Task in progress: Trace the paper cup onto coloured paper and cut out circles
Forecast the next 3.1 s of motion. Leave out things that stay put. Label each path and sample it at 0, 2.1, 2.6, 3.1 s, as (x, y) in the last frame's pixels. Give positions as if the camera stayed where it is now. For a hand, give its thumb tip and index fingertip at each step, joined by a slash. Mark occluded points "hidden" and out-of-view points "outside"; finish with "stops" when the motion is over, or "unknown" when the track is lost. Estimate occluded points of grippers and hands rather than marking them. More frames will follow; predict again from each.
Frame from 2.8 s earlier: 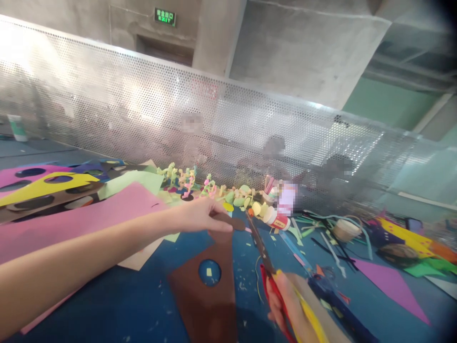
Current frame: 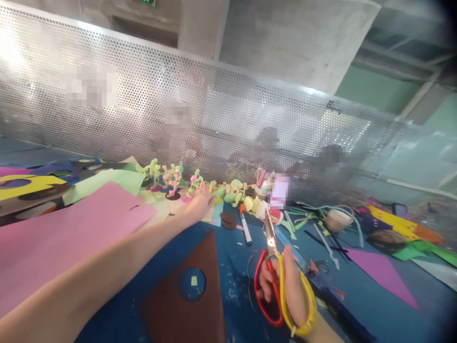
brown paper sheet with hole: (187, 301) (195, 311) (203, 291) (208, 281)
yellow paper circle: (215, 200) (230, 219) stops
left hand: (220, 203)/(220, 197) outside/(222, 293) (196, 337)/(224, 278) (196, 269)/(207, 255)

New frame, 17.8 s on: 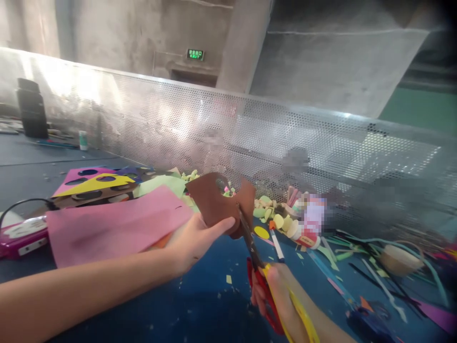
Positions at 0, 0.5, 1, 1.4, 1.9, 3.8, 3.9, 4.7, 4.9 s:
brown paper sheet with hole: (223, 205) (222, 206) (223, 204) (224, 205) (227, 206) (235, 207) (235, 207) (240, 205) (242, 207)
left hand: (233, 218)/(234, 219) (231, 222)/(232, 220) (231, 222)/(231, 223) (229, 221)/(232, 219) (225, 211)/(229, 216) (233, 224)/(235, 224) (233, 224)/(235, 225) (230, 221)/(231, 225) (229, 221)/(229, 224)
right hand: (265, 265)/(269, 313) (271, 273)/(263, 311) (271, 266)/(268, 305) (269, 264)/(271, 301) (264, 265)/(270, 303) unknown

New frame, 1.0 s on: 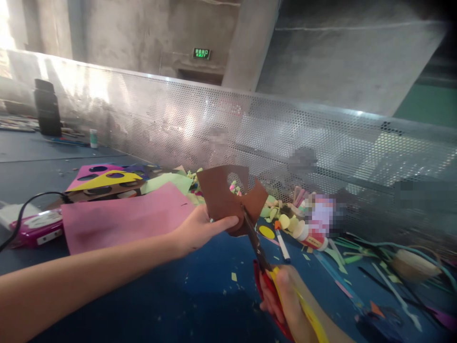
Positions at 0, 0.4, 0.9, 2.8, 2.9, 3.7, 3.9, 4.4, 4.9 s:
brown paper sheet with hole: (230, 201) (231, 202) (234, 203) (242, 204) (242, 204) (246, 202) (248, 204) (253, 208) (256, 214)
left hand: (238, 219)/(237, 220) (236, 218)/(238, 216) (231, 208)/(235, 213) (240, 220)/(242, 221) (240, 220)/(242, 222) (237, 218)/(237, 222) (236, 218)/(235, 221) (232, 211)/(235, 215) (238, 218)/(238, 220)

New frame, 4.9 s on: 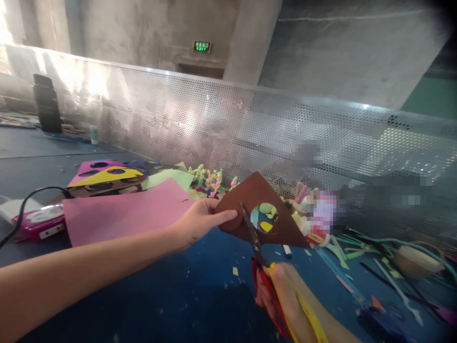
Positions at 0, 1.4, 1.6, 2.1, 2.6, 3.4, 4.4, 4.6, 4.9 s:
brown paper sheet with hole: (257, 210) (257, 217) (256, 217) (255, 221) stops
left hand: (239, 213)/(239, 215) (233, 207)/(235, 209) (233, 205)/(235, 210) (236, 207)/(237, 214) (239, 212)/(240, 214) (237, 211)/(238, 213) (240, 206)/(238, 215) stops
right hand: (255, 272)/(249, 263) (273, 259)/(270, 290) (273, 260)/(270, 297) (269, 269)/(271, 306) (271, 265)/(264, 303) (275, 269)/(266, 287) (278, 266)/(271, 314) (259, 277)/(251, 291) (255, 282)/(247, 271)

